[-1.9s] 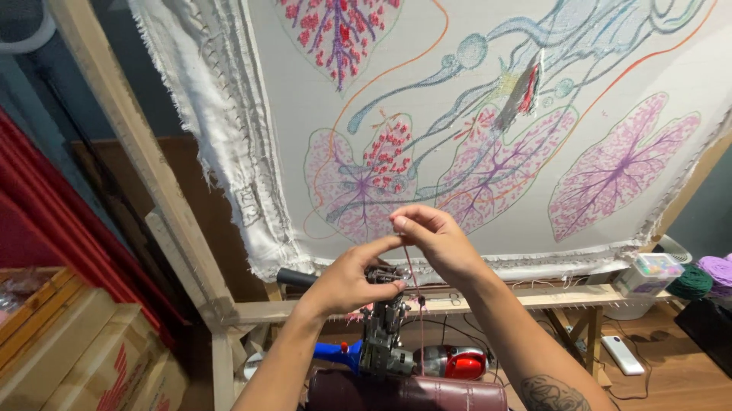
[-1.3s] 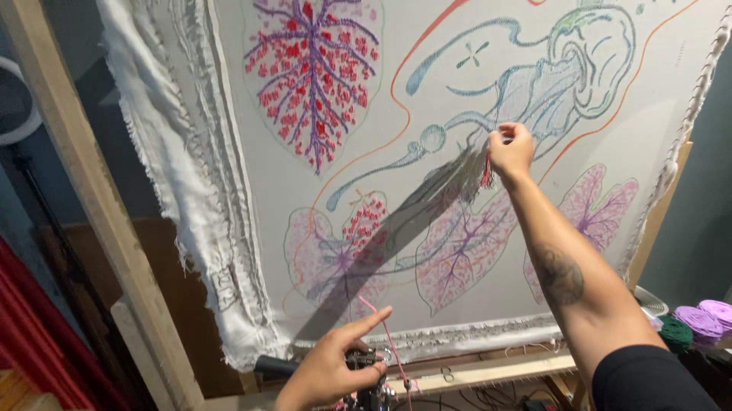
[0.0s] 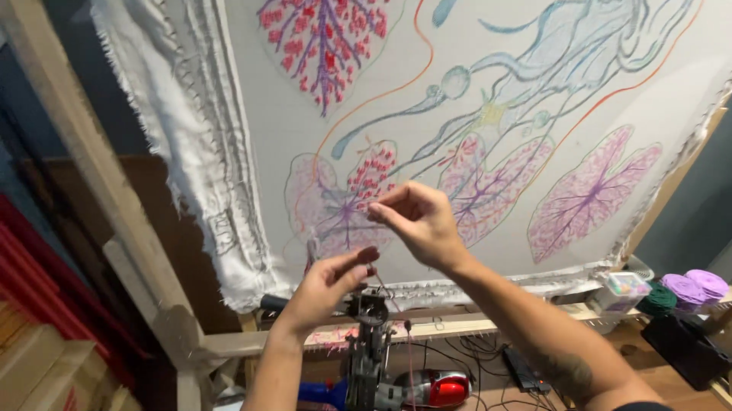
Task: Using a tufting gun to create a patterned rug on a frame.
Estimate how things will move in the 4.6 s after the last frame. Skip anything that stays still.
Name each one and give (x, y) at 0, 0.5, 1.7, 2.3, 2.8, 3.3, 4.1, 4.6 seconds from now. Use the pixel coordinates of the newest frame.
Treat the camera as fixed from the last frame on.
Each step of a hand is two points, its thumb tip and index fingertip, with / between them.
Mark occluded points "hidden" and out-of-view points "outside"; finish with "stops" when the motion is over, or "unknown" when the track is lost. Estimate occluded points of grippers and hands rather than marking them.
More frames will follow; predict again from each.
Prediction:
wire threader with red and white tassel: (313, 245) (294, 277) (295, 283) hidden hidden (281, 291) (278, 315) (282, 311)
pink yarn strand: (385, 289) (383, 289) (394, 305) (393, 305) (390, 303) (364, 286) (378, 293) (379, 293)
left hand: (366, 273)/(375, 253) (351, 259)/(371, 255) (358, 271)/(370, 276) (364, 281)/(374, 280) (364, 275)/(368, 273) (352, 273)/(355, 274) (349, 286)/(352, 283) (356, 284)/(361, 288)
right hand: (375, 209)/(377, 202) (374, 281)/(374, 275) (399, 298)/(396, 274) (395, 295)/(391, 278) (380, 292)/(381, 295) (388, 296)/(385, 294) (387, 310)/(385, 287) (388, 310)/(386, 287)

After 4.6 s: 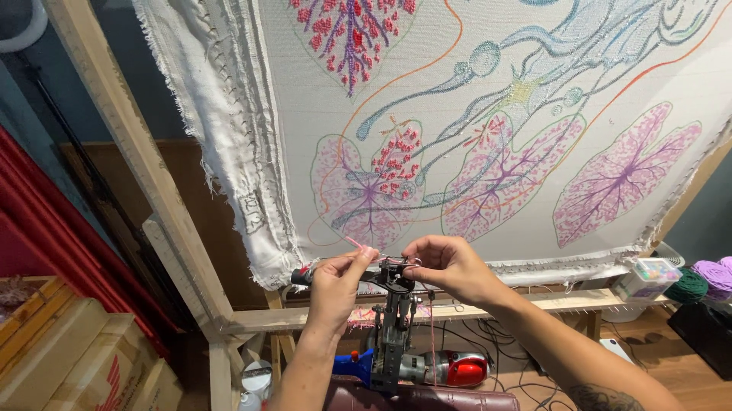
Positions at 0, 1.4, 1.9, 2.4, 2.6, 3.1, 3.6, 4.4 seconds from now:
wire threader with red and white tassel: (305, 272) (340, 251) (341, 258) (341, 266) (341, 264) (337, 266) (332, 266) (328, 256)
pink yarn strand: (396, 261) (418, 256) (419, 258) (420, 262) (420, 262) (417, 264) (410, 260) (422, 273)
left hand: (374, 252)/(378, 256) (395, 256)/(409, 220) (396, 257)/(416, 228) (393, 259)/(418, 237) (393, 258)/(416, 235) (390, 260)/(411, 235) (387, 254)/(401, 224) (396, 271)/(400, 264)
right hand: (405, 278)/(402, 256) (439, 269)/(432, 267) (445, 266)/(440, 268) (445, 270)/(436, 271) (443, 268)/(435, 270) (440, 266)/(430, 270) (429, 272)/(412, 257) (422, 287)/(415, 269)

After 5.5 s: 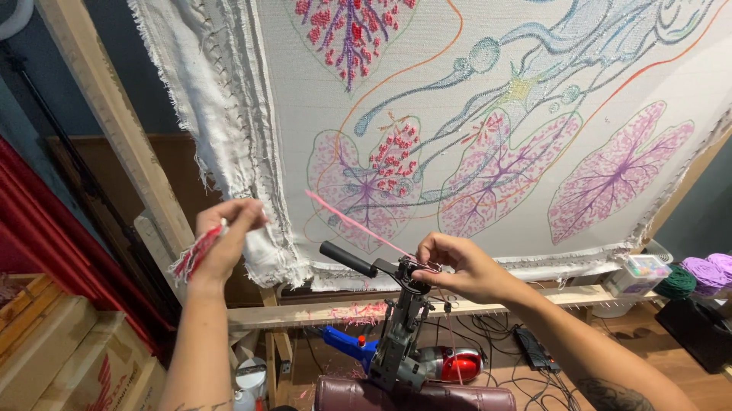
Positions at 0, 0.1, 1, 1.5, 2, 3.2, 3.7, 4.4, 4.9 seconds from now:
wire threader with red and white tassel: (200, 248) (204, 243) (344, 279) (344, 280) (345, 278) (361, 281) stops
pink yarn strand: (368, 232) (361, 222) (405, 236) (408, 245) (433, 248) (390, 253) (398, 246) (380, 261) (423, 275)
left hand: (261, 204)/(265, 206) (254, 194)/(259, 197) (362, 228)/(356, 236) (365, 229)/(359, 237) (357, 228)/(353, 235) (368, 233)/(361, 242) (361, 230)/(356, 243) (371, 239)/(362, 247) (363, 232)/(356, 243)
right hand: (417, 278)/(424, 266) (416, 280)/(423, 269) (423, 278)/(415, 253) (410, 215)/(409, 218) (432, 209)/(429, 206) (398, 230)/(394, 234) (418, 198)/(416, 208) (374, 208)/(376, 217) (404, 218)/(399, 217)

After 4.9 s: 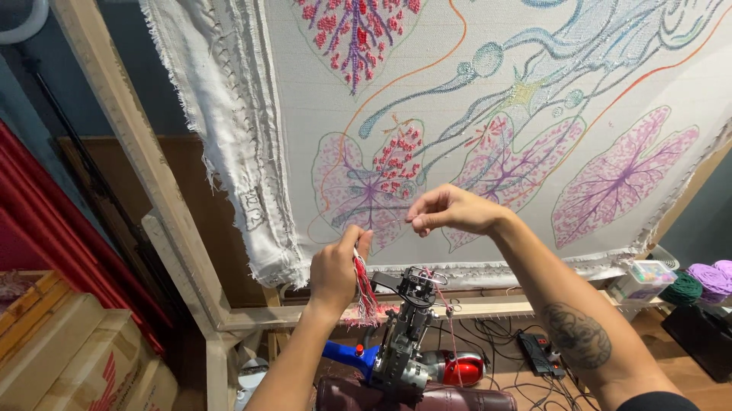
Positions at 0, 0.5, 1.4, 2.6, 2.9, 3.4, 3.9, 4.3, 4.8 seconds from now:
tufting gun with blue handle: (405, 336) (405, 335) (407, 336) (408, 341) (407, 330) (405, 322) (401, 318) stops
wire threader with red and white tassel: (364, 281) (367, 280) (369, 283) (516, 176) (497, 179) stops
pink yarn strand: (432, 279) (436, 283) (436, 283) (436, 283) (436, 283) (436, 283) (433, 260) (431, 272) (432, 277)
left hand: (371, 235)/(364, 245) (378, 238)/(367, 248) (376, 240)/(367, 252) (371, 242)/(365, 247) (370, 238)/(364, 247) (369, 233)/(360, 261) (387, 299)/(357, 280) (371, 276)/(353, 276) (371, 272)/(355, 277)
right hand: (412, 221)/(407, 220) (401, 197)/(398, 203) (407, 194)/(403, 199) (548, 120)/(541, 126) (534, 114)/(528, 116) (442, 238)/(432, 238) (434, 268)/(438, 269) (447, 261)/(443, 259) (449, 318)/(451, 322)

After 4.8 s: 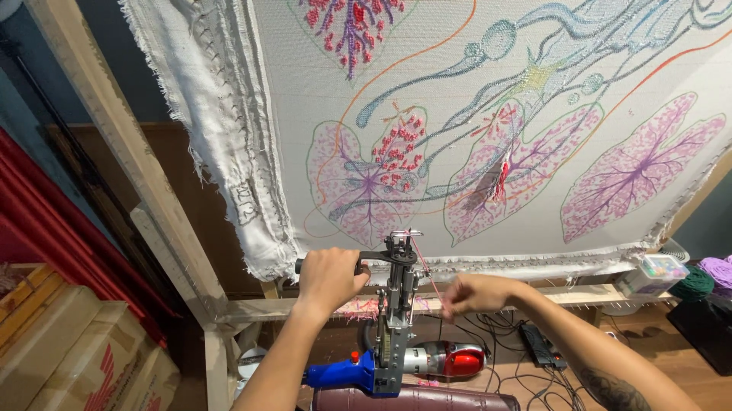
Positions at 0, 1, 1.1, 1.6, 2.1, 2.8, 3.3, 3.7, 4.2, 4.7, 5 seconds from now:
tufting gun with blue handle: (395, 317) (395, 316) (395, 317) (396, 317) (396, 317) (396, 313) (416, 280) (443, 268) (448, 263) (451, 258) (459, 258)
pink yarn strand: (430, 274) (431, 274) (427, 272) (430, 271) (431, 273) (423, 260) (389, 210) (356, 199) (350, 202) (354, 203) (356, 208)
left hand: (365, 269)/(348, 273) (365, 269)/(349, 273) (365, 269)/(350, 273) (365, 272)/(350, 273) (365, 271)/(351, 274) (359, 268)/(342, 276) (353, 250)/(345, 270) (366, 250)/(362, 267) (373, 253)/(367, 267) (379, 253)/(373, 266) (391, 255)/(382, 268)
right hand: (447, 317)/(449, 321) (441, 305)/(450, 317) (440, 300)/(447, 310) (441, 298)/(452, 311) (444, 299)/(451, 312) (432, 278)/(440, 288) (419, 226)/(427, 240) (388, 209)/(400, 221) (382, 213)/(388, 222) (395, 195)/(386, 186) (389, 186)/(385, 190)

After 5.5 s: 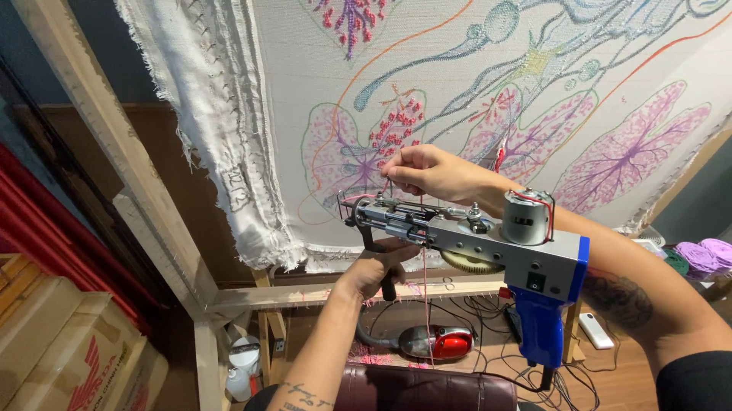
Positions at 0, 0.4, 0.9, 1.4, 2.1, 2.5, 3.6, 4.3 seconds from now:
tufting gun with blue handle: (471, 241) (469, 242) (446, 214) (401, 188) (459, 214) (469, 214) (505, 223) (495, 226)
pink yarn strand: (384, 186) (388, 184) (393, 259) stops
left hand: (413, 254)/(412, 249) (410, 251)/(411, 251) (384, 232)/(385, 227) (349, 217)/(353, 214) (404, 228)/(406, 227) (411, 231)/(411, 225) (443, 230)/(445, 240) (437, 227)/(438, 234)
right hand: (389, 172)/(385, 177) (385, 175)/(384, 182) (458, 134)/(433, 142) (449, 223)/(451, 227) (493, 249)/(502, 268) (502, 251)/(510, 268) (530, 274)/(531, 258) (510, 275)/(515, 268)

